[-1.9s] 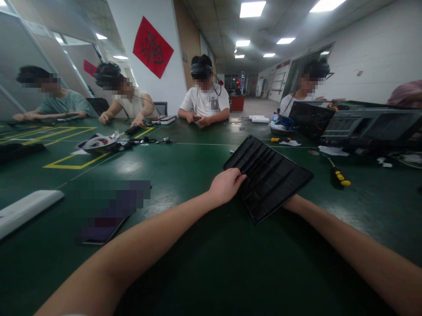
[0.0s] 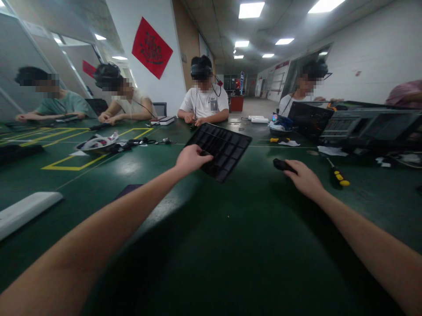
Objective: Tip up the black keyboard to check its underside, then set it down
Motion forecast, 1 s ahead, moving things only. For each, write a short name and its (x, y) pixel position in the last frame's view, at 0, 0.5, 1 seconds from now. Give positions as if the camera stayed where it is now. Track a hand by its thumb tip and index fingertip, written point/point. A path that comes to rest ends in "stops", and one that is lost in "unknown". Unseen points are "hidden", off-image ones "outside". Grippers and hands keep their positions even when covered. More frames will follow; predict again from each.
black keyboard: (218, 151) (134, 157) (161, 142)
small black mouse-like device: (284, 166) (292, 170) (287, 166)
left hand: (212, 158)/(202, 156) (139, 161)/(125, 164) (164, 148)/(155, 154)
right hand: (285, 171)/(285, 162) (290, 170)/(298, 161) (287, 170)/(288, 162)

